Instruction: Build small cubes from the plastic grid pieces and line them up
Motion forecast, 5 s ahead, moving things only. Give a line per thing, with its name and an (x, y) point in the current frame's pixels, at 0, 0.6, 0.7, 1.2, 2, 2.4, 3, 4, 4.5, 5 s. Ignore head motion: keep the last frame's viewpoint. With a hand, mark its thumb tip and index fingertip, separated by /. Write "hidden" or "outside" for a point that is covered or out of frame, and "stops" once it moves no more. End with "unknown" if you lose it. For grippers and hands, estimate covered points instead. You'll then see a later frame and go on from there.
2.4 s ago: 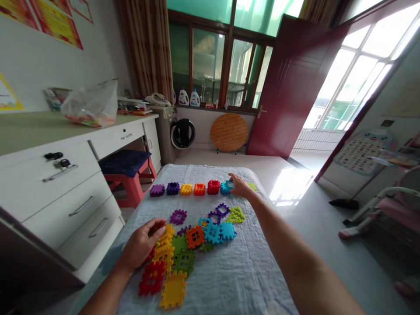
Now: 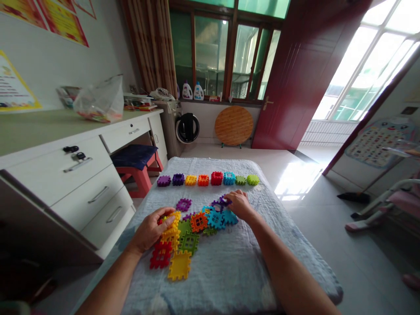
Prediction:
dark purple square frame piece: (224, 200) (226, 194) (227, 195) (228, 197) (228, 191) (228, 196) (228, 197) (227, 195) (211, 204) (213, 199)
dark purple square frame piece: (217, 206) (217, 206) (217, 206) (217, 206) (217, 206) (217, 206) (225, 199) (226, 197) (210, 206) (211, 200)
light blue square frame piece: (208, 211) (208, 211) (208, 211) (208, 211) (218, 201) (214, 204) stops
left hand: (173, 217)/(175, 211) (174, 217)/(175, 211) (174, 217)/(175, 211) (174, 217)/(175, 212) (174, 216)/(175, 212) (174, 216)/(175, 212) (173, 217)/(174, 212) (168, 210)/(168, 205) (212, 212)/(213, 196) (211, 208)/(214, 197)
right hand: (230, 205)/(224, 201) (232, 190)/(229, 186) (232, 192)/(230, 187) (233, 203)/(231, 192) (234, 192)/(233, 192) (234, 201)/(230, 199) (230, 199)/(226, 189) (231, 202)/(226, 185) (217, 211)/(211, 188) (217, 209)/(214, 185)

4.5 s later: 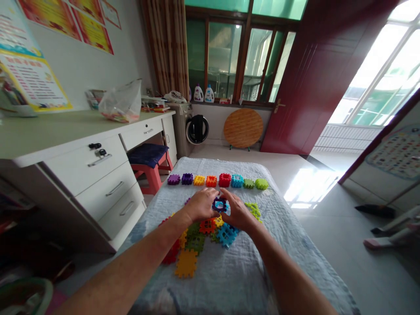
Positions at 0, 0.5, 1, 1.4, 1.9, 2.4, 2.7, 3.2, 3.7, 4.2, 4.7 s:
dark purple square frame piece: (220, 205) (222, 201) (188, 172) stops
dark purple square frame piece: (220, 207) (222, 203) (188, 175) stops
violet window grid piece: (196, 216) (196, 216) (196, 216) (196, 216) (196, 216) (196, 216) (196, 216) (196, 216) (202, 210) (203, 204) (194, 199)
left hand: (219, 213)/(221, 197) (218, 209)/(221, 199) (185, 177)/(189, 169) (183, 179)/(188, 173) (184, 182)/(190, 171) (186, 183)/(193, 173) (190, 188)/(197, 182) (197, 206)/(201, 199) (205, 224)/(212, 210) (207, 199)/(211, 195) (190, 203)/(201, 192)
right hand: (224, 213)/(220, 189) (225, 211)/(222, 187) (256, 191)/(261, 180) (263, 193)/(268, 186) (263, 194)/(268, 187) (264, 194)/(268, 187) (262, 194)/(266, 187) (260, 196)/(263, 188) stops

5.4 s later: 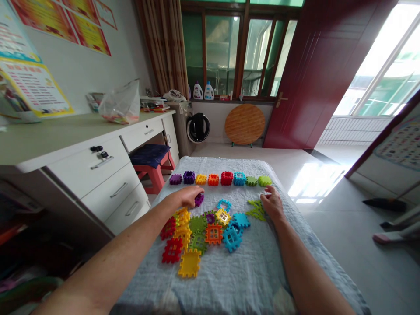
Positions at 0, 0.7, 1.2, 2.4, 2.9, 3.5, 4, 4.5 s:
violet grid piece: (198, 200) (176, 181) (177, 175) (177, 174) (177, 175) stops
violet window grid piece: (198, 199) (177, 179) (177, 174) stops
green solid square piece: (198, 224) (198, 224) (198, 224) (198, 224) (198, 224) (198, 224) (198, 224) (208, 218)
left hand: (193, 204)/(204, 197) (175, 188)/(179, 179) (173, 181)/(178, 175) (172, 181)/(179, 175) (171, 182)/(177, 176) (171, 182)/(181, 172) (194, 200)/(199, 195) (205, 215)/(215, 208)
right hand: (263, 195)/(265, 186) (263, 195)/(264, 187) (262, 195)/(264, 187) (262, 196)/(264, 187) (263, 196)/(264, 187) (263, 196)/(264, 187) (257, 193)/(255, 187) (220, 216)/(214, 203)

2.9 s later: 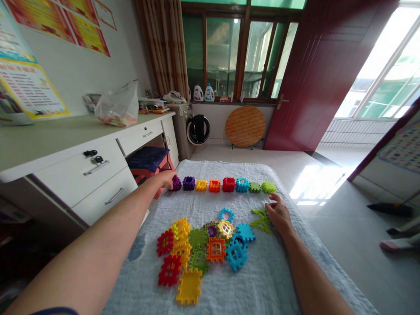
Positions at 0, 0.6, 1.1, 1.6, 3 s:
green solid square piece: (198, 237) (198, 237) (198, 237) (209, 229) (212, 219)
left hand: (170, 188)/(176, 181) (169, 189)/(180, 178) (194, 210)/(199, 205) (206, 228)/(218, 221) (208, 228)/(213, 214)
right hand: (268, 204)/(269, 194) (268, 204)/(269, 195) (262, 202)/(260, 195) (223, 228)/(216, 215) (231, 233)/(226, 215)

